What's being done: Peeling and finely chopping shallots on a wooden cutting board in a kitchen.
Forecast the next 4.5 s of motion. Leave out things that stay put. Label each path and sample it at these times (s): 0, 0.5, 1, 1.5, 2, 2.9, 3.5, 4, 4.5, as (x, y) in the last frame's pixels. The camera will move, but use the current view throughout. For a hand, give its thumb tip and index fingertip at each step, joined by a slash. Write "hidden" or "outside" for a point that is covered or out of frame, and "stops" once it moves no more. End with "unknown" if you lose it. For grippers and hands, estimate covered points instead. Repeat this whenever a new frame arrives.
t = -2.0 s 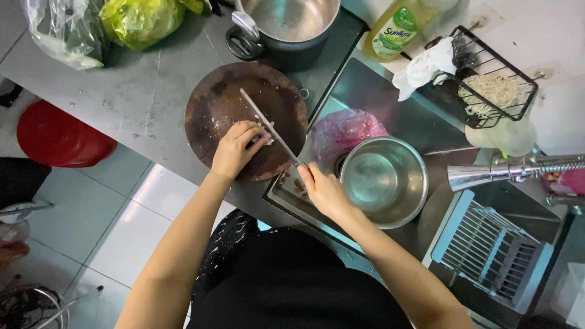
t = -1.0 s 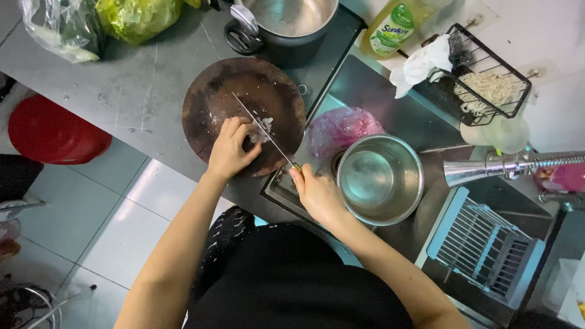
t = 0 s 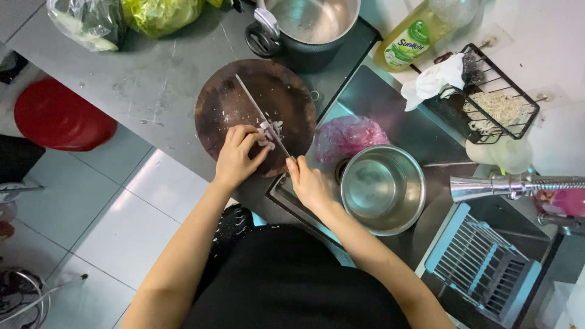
left hand: (266, 148)/(262, 139) (260, 146)/(260, 137) (261, 143)/(258, 137) (254, 144)/(250, 136) (253, 147)/(248, 138) (262, 152)/(257, 145) (272, 154)/(257, 142) (266, 151)/(255, 137) (255, 146)/(252, 141)

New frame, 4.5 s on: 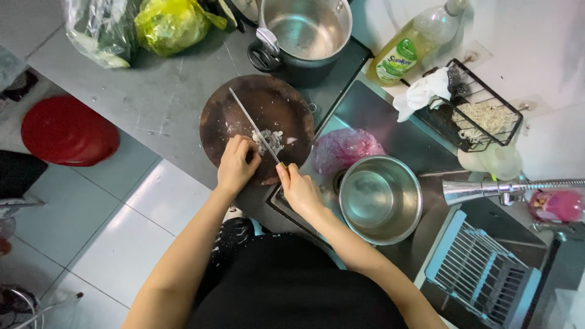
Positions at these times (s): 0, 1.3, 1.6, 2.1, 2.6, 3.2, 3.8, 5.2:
kitchen knife with wooden handle: (265, 143) (266, 147) (269, 150) (314, 131) (302, 137) (269, 138) (268, 142) (261, 142)
left hand: (257, 154)/(254, 149) (255, 152)/(252, 147) (255, 151)/(252, 146) (309, 152)/(312, 139) (267, 141)/(267, 136) (259, 157)/(253, 144) (218, 123)/(213, 118) (249, 159)/(245, 155)
right hand: (279, 167)/(289, 176) (279, 171)/(287, 179) (286, 176)/(293, 182) (328, 155)/(333, 167) (317, 161)/(322, 174) (282, 164)/(290, 170) (282, 165)/(291, 172) (275, 168)/(286, 174)

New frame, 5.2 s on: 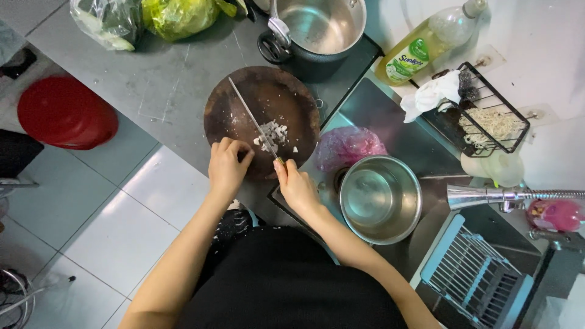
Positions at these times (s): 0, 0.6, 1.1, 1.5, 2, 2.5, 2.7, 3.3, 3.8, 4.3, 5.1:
kitchen knife with wooden handle: (263, 137) (265, 141) (285, 133) (290, 130) (277, 140) (273, 135) (270, 136) (269, 140) (264, 142) (271, 136) (265, 136)
left hand: (251, 153)/(247, 149) (257, 148)/(251, 146) (278, 162)/(272, 151) (279, 148)/(279, 141) (267, 150)/(260, 130) (258, 146)/(251, 135) (251, 144)/(244, 130) (254, 140)/(251, 134) (251, 147)/(249, 139) (268, 155)/(261, 144) (257, 156)/(250, 147)
right hand: (277, 164)/(286, 171) (278, 168)/(288, 175) (294, 161)/(296, 168) (302, 155)/(295, 171) (289, 166)/(294, 175) (285, 165)/(290, 175) (282, 164)/(290, 169) (281, 167)/(290, 172) (277, 171)/(288, 177) (284, 167)/(291, 171) (277, 165)/(287, 172)

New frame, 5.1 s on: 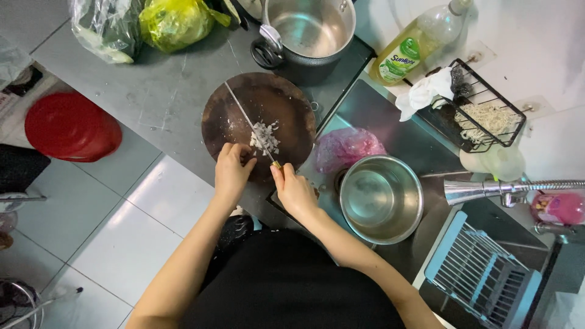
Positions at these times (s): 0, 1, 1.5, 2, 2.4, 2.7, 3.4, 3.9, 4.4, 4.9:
kitchen knife with wooden handle: (261, 141) (274, 140) (275, 140) (265, 145) (275, 140) (288, 153) (292, 159) (318, 158) (281, 173) (341, 80)
chopped peeled shallot: (264, 139) (264, 139) (264, 139) (264, 139) (264, 139) (264, 139) (266, 140) (267, 141) (259, 142) (314, 21)
left hand: (254, 161)/(247, 151) (251, 159)/(243, 148) (249, 156)/(243, 146) (249, 156)/(243, 144) (254, 173)/(279, 150) (244, 153)/(257, 121) (253, 155)/(288, 138) (253, 139)/(258, 124) (256, 150)/(249, 128) (300, 41)/(301, 6)
right hand: (274, 169)/(285, 175) (286, 165)/(294, 172) (286, 166)/(293, 175) (278, 172)/(288, 178) (295, 161)/(290, 187) (312, 174)/(304, 200) (319, 202)/(324, 176) (343, 183)/(335, 194) (306, 196)/(299, 207) (356, 118)/(345, 121)

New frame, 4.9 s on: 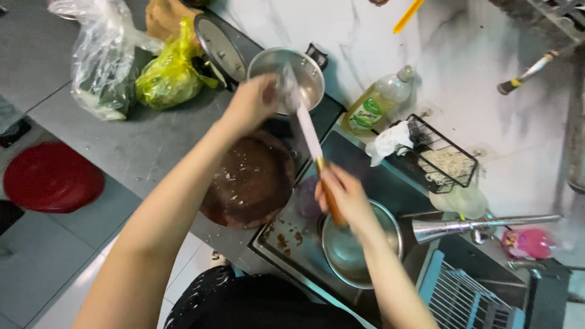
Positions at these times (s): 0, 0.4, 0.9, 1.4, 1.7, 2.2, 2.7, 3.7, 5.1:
kitchen knife with wooden handle: (312, 139) (313, 117) (323, 128) (330, 137) (283, 209) (265, 232) (254, 240) (307, 150) (217, 182)
chopped peeled shallot: (288, 90) (296, 106) (287, 115) (287, 115) (287, 115) (287, 115) (287, 115) (287, 115) hidden
left hand: (276, 104)/(277, 77) (283, 114)/(312, 86) (280, 106)/(276, 87) (273, 106)/(277, 76) (224, 179)/(224, 169) (231, 218)/(231, 205) (223, 201)/(222, 193) (228, 216)/(233, 201) (29, 263)/(24, 254)
right hand: (325, 172)/(316, 174) (330, 141)/(320, 150) (340, 159)/(327, 164) (349, 178)/(331, 172) (309, 240)/(300, 237) (294, 255)/(287, 259) (285, 263)/(273, 264) (311, 181)/(314, 163) (108, 237)/(101, 233)

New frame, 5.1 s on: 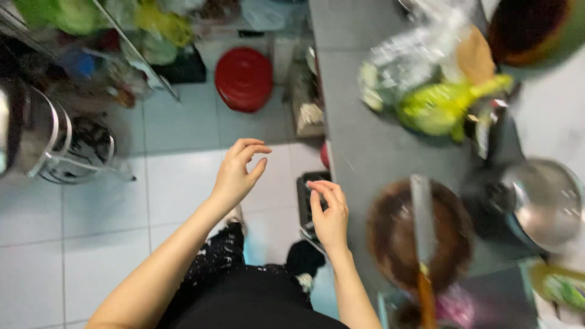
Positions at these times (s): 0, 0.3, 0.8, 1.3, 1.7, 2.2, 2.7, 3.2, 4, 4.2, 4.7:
unpeeled shallot: hidden hidden hidden hidden hidden (224, 31) (214, 70) (230, 104) (258, 77) (256, 87) (243, 78)
small unpeeled shallot clove: hidden hidden hidden hidden hidden (218, 30) (207, 69) (221, 104) (216, 104) hidden hidden
left hand: (264, 159)/(268, 151) (229, 95)/(232, 88) (221, 18)/(222, 15) (219, 1)/(218, 4) outside (216, 41)/(221, 34) (207, 75)/(214, 75) (219, 99)/(228, 104) (218, 100)/(219, 103) (207, 65)/(205, 69) (215, 66)/(230, 69)
right hand: (313, 189)/(311, 181) (270, 108)/(266, 101) (241, 42)/(238, 38) (251, 42)/(248, 38) (236, 49)/(232, 44) (222, 29)/(226, 9) (208, 74)/(207, 56) (223, 107)/(223, 97) (264, 68)/(267, 64) (261, 79)/(266, 78) (257, 76)/(251, 73)

